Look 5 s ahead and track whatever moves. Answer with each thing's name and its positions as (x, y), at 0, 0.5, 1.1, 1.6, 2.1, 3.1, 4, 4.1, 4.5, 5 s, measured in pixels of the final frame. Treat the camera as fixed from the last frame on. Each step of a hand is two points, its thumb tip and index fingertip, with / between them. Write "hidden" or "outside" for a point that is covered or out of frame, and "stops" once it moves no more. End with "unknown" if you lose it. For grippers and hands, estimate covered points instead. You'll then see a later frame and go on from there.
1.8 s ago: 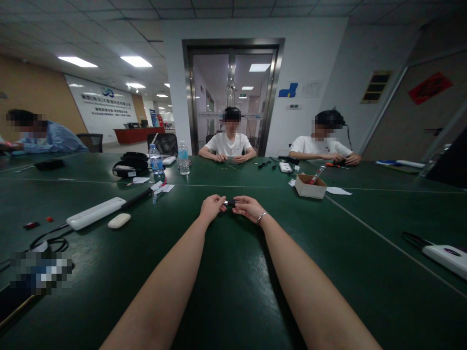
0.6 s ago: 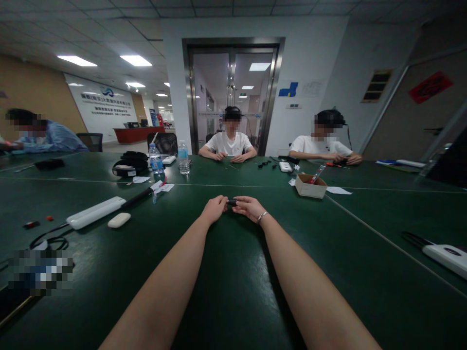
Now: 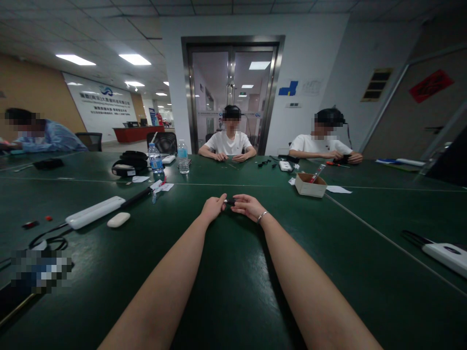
left hand: (226, 195)/(224, 209) (224, 194)/(224, 211) (225, 197)/(226, 202) (225, 196)/(225, 198) (225, 196)/(226, 198) stops

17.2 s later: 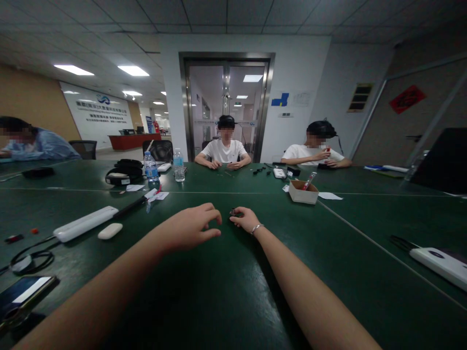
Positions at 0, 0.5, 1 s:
left hand: (220, 232)/(220, 225) (231, 215)/(236, 214) (228, 216)/(228, 213)

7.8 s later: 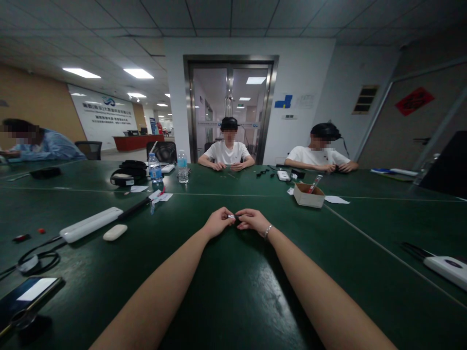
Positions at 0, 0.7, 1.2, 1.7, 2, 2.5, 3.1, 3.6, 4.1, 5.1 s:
left hand: (235, 219)/(233, 217) (235, 214)/(232, 219) (233, 212)/(230, 219) (233, 212)/(230, 222) (233, 212)/(228, 223) (233, 211)/(226, 225) (232, 211)/(226, 225) (233, 217)/(232, 216) stops

